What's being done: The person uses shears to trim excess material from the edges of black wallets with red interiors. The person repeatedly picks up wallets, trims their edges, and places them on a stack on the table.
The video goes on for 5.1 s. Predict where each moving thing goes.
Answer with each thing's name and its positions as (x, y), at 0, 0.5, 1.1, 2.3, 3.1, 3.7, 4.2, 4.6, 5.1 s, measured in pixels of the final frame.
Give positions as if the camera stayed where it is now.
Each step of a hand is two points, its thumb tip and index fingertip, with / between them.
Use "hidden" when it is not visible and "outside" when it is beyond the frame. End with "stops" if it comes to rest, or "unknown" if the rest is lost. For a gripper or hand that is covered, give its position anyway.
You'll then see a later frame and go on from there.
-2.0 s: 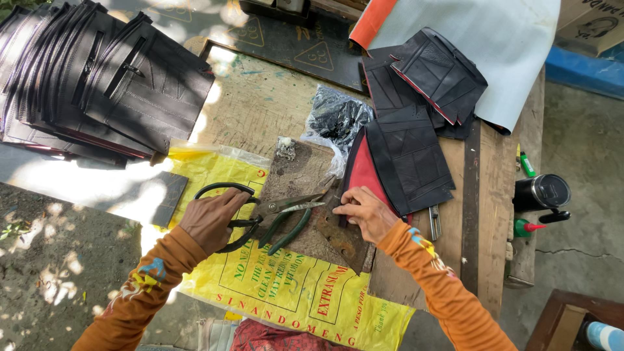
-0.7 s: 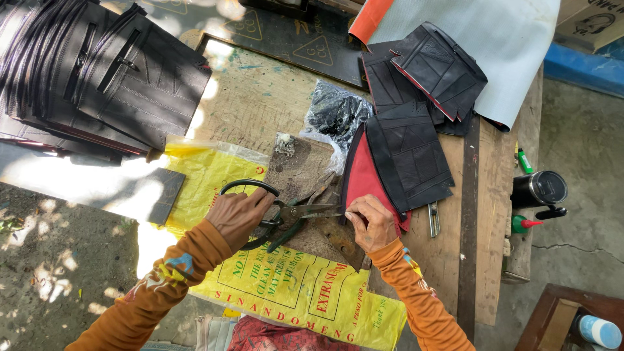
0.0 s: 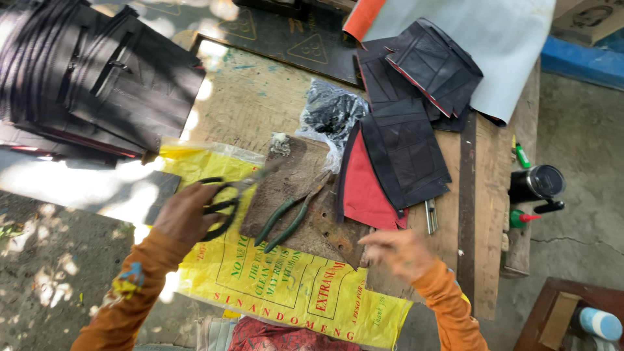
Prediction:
large black-handled shears: (226, 198) (210, 194) (174, 182) stops
black zippered wallet with red lining: (394, 164) (397, 170) (396, 168) (404, 130) (279, 197) (283, 161) (313, 181) stops
left hand: (221, 216)/(220, 187) (202, 216)/(189, 195) (245, 205)/(236, 185) (448, 67)/(443, 59) (287, 114)/(275, 110) (297, 107)/(300, 95) (337, 122)/(338, 115) (346, 126)/(346, 121) (345, 123)/(348, 120)
right hand: (376, 244)/(368, 237) (404, 217)/(407, 206) (415, 210)/(417, 208) (543, 133)/(544, 126) (346, 125)/(341, 119) (343, 121)/(343, 116) (360, 132)/(360, 127) (383, 117)/(376, 109) (368, 116)/(362, 110)

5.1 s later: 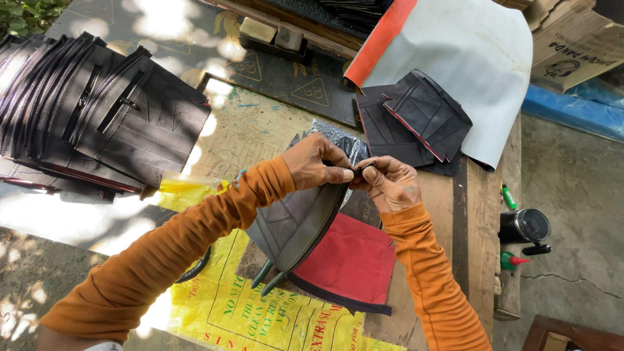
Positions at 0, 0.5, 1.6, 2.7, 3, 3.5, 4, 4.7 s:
black zippered wallet with red lining: (317, 231) (318, 232) (370, 282) (342, 267) stops
left hand: (349, 177)/(352, 172) (350, 177)/(352, 174) (320, 158)/(323, 161) (363, 217)/(363, 214) (361, 219)/(363, 216) (362, 217)/(363, 216) (361, 215)/(364, 213) (356, 213)/(357, 215)
right hand: (371, 169)/(365, 164) (366, 174)/(360, 167) (438, 216)/(435, 207) (379, 227)/(388, 198) (376, 226)/(381, 193) (376, 220)/(377, 202) (374, 220)/(375, 201) (369, 220)/(369, 201)

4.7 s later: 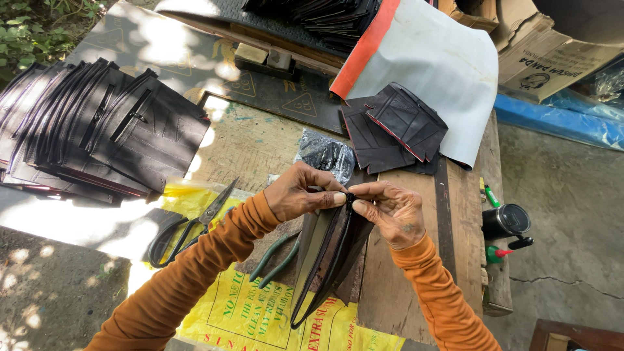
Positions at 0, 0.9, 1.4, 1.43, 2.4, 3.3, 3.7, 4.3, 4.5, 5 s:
black zippered wallet with red lining: (330, 252) (331, 253) (332, 253) (332, 253) (336, 249) (340, 247) (339, 221) (335, 198) (328, 202) (350, 195)
left hand: (343, 199)/(345, 202) (344, 195)/(343, 201) (346, 192)/(348, 197) (345, 192)/(347, 197) (350, 182)/(351, 188) (357, 178)/(359, 184) (360, 157)/(353, 165) (341, 127)/(326, 137) (332, 136)/(320, 146) (346, 162)/(346, 171)
right hand: (356, 207)/(355, 190) (356, 200)/(356, 191) (359, 195)/(366, 186) (360, 195)/(365, 187) (363, 200)/(364, 187) (371, 185)/(374, 178) (361, 196)/(374, 179) (355, 248)/(345, 225) (365, 256)/(355, 238) (362, 204)/(374, 181)

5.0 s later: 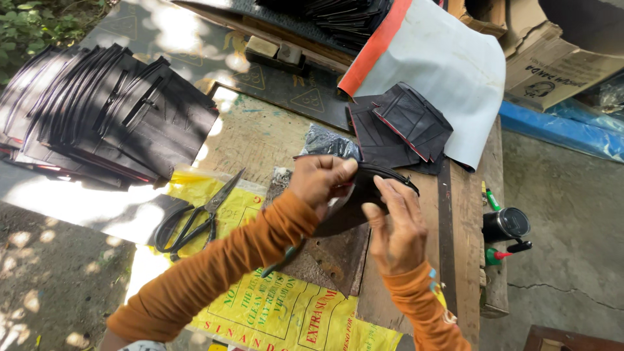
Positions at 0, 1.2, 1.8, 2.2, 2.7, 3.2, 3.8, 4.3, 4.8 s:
black zippered wallet with red lining: (356, 195) (350, 228) (353, 226) (354, 228) (356, 226) (352, 222) (348, 219) (340, 208) (334, 204)
left hand: (352, 162)/(352, 171) (364, 207)/(360, 208) (375, 210)/(371, 207) (375, 213)/(371, 210) (373, 212)/(366, 210) (369, 207)/(364, 202) (373, 205)/(368, 205) (366, 190)/(364, 186) (368, 189)/(369, 179)
right hand: (368, 204)/(381, 181) (378, 217)/(374, 209) (379, 196)/(379, 193) (376, 199)/(377, 198) (376, 197)/(379, 199) (375, 188)/(377, 190) (383, 190)/(388, 196) (381, 197)/(378, 180) (373, 189)/(375, 177)

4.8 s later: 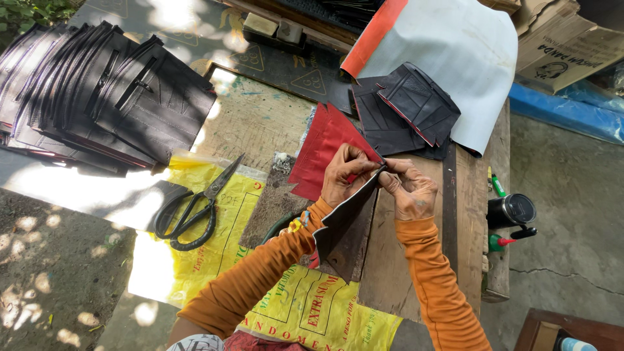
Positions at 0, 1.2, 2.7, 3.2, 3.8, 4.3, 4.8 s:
black zippered wallet with red lining: (339, 190) (342, 175) (344, 182) (342, 185) (337, 190) (360, 185) (372, 209)
left hand: (375, 174)/(377, 164) (341, 160)/(339, 146) (362, 165)/(358, 158) (358, 168)/(349, 150) (349, 193)/(355, 184) (370, 278)/(368, 272) (273, 228)/(272, 212)
right hand: (381, 175)/(384, 162) (395, 167)/(399, 161) (388, 164)/(391, 162) (383, 166)/(387, 164) (427, 222)/(395, 223) (396, 229)/(386, 229) (370, 245)/(373, 236)

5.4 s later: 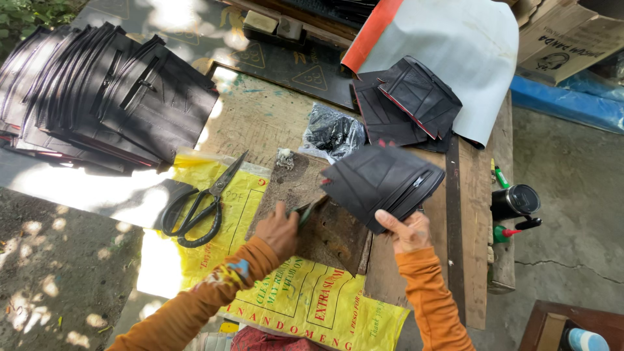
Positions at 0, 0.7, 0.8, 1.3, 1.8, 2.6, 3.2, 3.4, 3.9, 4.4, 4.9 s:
black zippered wallet with red lining: (381, 185) (364, 195) (366, 194) (373, 186) (369, 189) (395, 132) (385, 135) (372, 139) (406, 165) (363, 179) (384, 162)
green-handled pliers: (304, 214) (288, 235) (290, 245) (333, 272) (338, 267) (351, 225) (341, 227) (348, 233) (314, 202) (297, 219) (297, 219)
left hand: (288, 232)/(288, 222) (294, 266)/(278, 268) (297, 283)/(282, 278) (328, 309)/(332, 297) (333, 300)/(335, 286) (342, 260)/(336, 249) (318, 256)/(328, 242) (332, 269)/(340, 260) (309, 227)/(301, 189) (333, 161)/(328, 145) (337, 145)/(331, 113)
right hand: (383, 216)/(386, 213) (370, 228)/(370, 220) (368, 233)/(371, 226) (369, 220)/(376, 215) (368, 223)/(372, 215) (386, 181)/(391, 175) (374, 180)/(379, 182) (368, 182)/(374, 178) (457, 158)/(460, 149) (409, 167)/(416, 159) (427, 169)/(424, 160)

